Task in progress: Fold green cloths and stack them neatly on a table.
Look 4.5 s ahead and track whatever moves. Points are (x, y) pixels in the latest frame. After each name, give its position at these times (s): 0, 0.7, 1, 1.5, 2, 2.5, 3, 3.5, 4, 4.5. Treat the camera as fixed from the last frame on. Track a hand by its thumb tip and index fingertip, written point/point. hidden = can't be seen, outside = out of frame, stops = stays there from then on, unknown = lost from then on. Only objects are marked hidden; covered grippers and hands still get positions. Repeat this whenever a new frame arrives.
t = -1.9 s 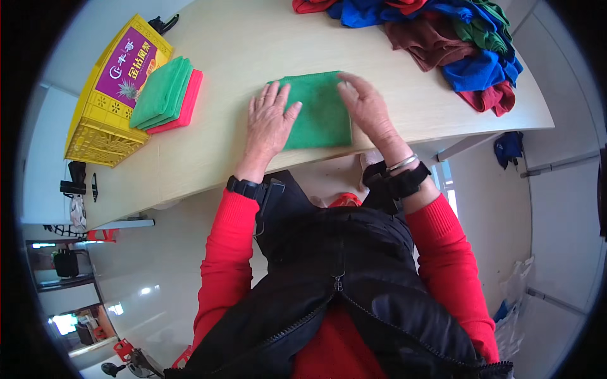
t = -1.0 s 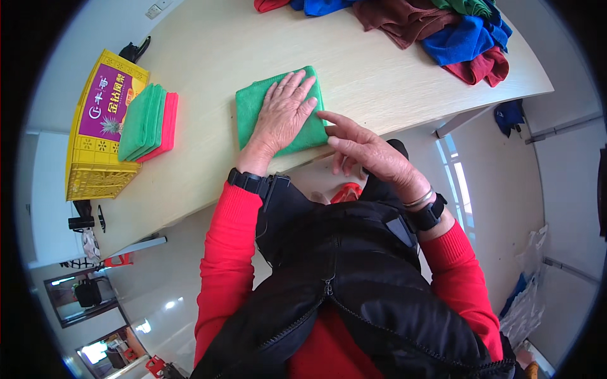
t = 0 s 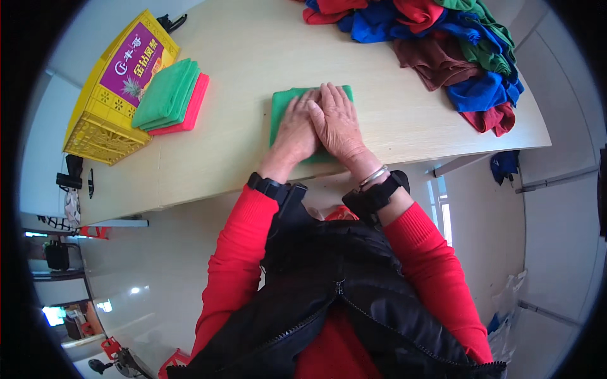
left hand: (329, 114)/(330, 94) (279, 148)/(271, 151) (282, 153)/(267, 160) (324, 122)/(311, 98) (327, 129)/(310, 101) (306, 129)/(285, 104) (308, 124)/(295, 100) (297, 124)/(287, 101) unknown

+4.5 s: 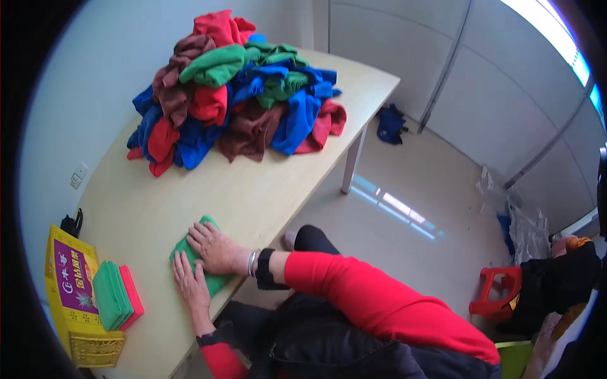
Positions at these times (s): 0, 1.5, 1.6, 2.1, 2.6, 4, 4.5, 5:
left hand: (197, 266)/(181, 254) (188, 292)/(172, 276) (183, 289)/(168, 275) (213, 269)/(182, 261) (209, 279)/(179, 272) (196, 262)/(173, 254) (203, 252)/(181, 248) (217, 254)/(195, 249)
right hand: (197, 264)/(190, 237) (232, 268)/(231, 241) (214, 261)/(209, 234) (197, 257)/(184, 239) (189, 252)/(177, 232) (204, 260)/(190, 240) (220, 255)/(202, 239) (231, 255)/(215, 246)

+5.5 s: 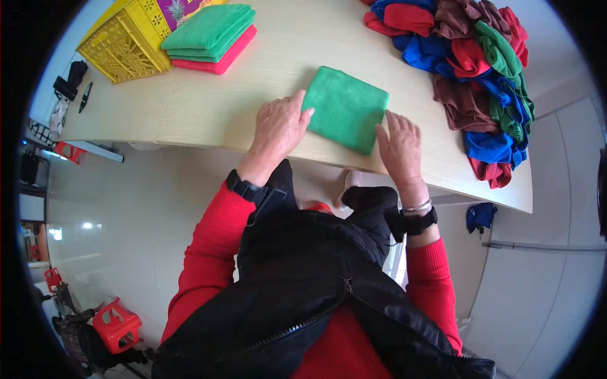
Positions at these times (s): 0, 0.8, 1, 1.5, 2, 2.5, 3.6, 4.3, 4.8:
left hand: (310, 115)/(301, 99) (356, 106)/(345, 79) (352, 103)/(339, 77) (344, 104)/(332, 76) (307, 89)/(304, 67) (246, 52)/(248, 38) (420, 361)/(433, 357) (458, 369)/(435, 375) (480, 281)/(460, 278)
right hand: (382, 127)/(390, 110) (347, 111)/(359, 88) (349, 108)/(362, 84) (344, 105)/(358, 84) unknown

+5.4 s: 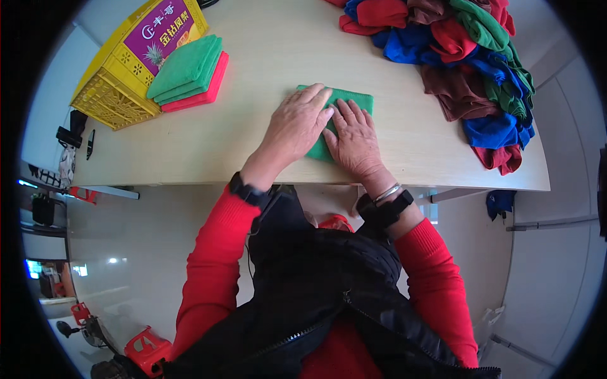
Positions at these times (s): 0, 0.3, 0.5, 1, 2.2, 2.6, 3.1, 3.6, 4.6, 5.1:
folded green cloth: (331, 125) (331, 125) (331, 125) (331, 125) (259, 183) (167, 53) (179, 55) (176, 61) stops
loose green cloth: (483, 26) (483, 26) (483, 26) (483, 26) (483, 26) (483, 26) (483, 26) (483, 26) (485, 18) (387, 35)
left hand: (330, 113)/(327, 89) (335, 122)/(324, 97) (336, 125)/(324, 98) (333, 132)/(322, 102) (230, 186)/(233, 169) (138, 59)/(143, 54) (157, 60)/(162, 58) (141, 80)/(151, 75) (264, 155)/(263, 157) (267, 156)/(264, 153)

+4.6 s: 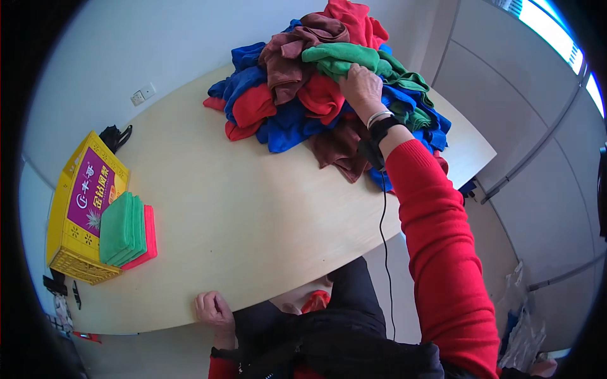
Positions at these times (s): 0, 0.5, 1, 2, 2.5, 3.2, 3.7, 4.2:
loose green cloth: (343, 58) (242, 179) (243, 267) (220, 268) (219, 277) (254, 231) (269, 231) (265, 243)
left hand: (216, 296)/(216, 297) (218, 295)/(215, 294) (242, 279)/(222, 266) (178, 237)/(184, 233) (184, 255)/(171, 251) (209, 236)/(214, 239) (240, 273)/(227, 280) (180, 245)/(179, 249)
right hand: (339, 75)/(351, 76) (277, 143)/(274, 146) (231, 215)/(229, 216) (234, 266)/(237, 258) (239, 213)/(234, 218) (325, 95)/(312, 87) (322, 109)/(318, 106) (349, 105)/(342, 104)

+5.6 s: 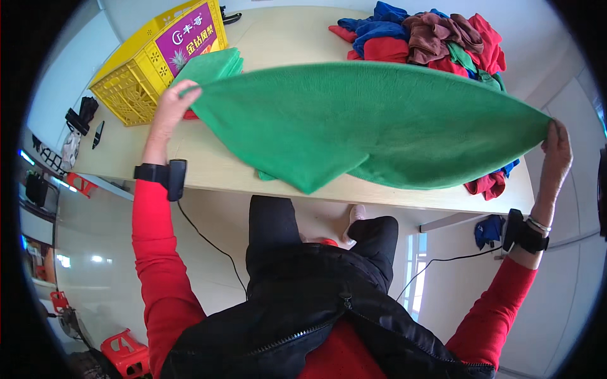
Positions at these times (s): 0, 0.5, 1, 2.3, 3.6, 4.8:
loose green cloth: (365, 123) (327, 102) (332, 148) (313, 162) (334, 167) (406, 95)
left hand: (197, 90)/(196, 89) (113, 85)/(122, 74) (196, 81)/(200, 80) (315, 151)/(312, 147) (323, 103)/(319, 101) outside
right hand: (551, 125)/(549, 117) (562, 125)/(562, 111) (475, 104)/(473, 108) (325, 143)/(323, 149) (347, 181)/(347, 175) (520, 95)/(513, 87)

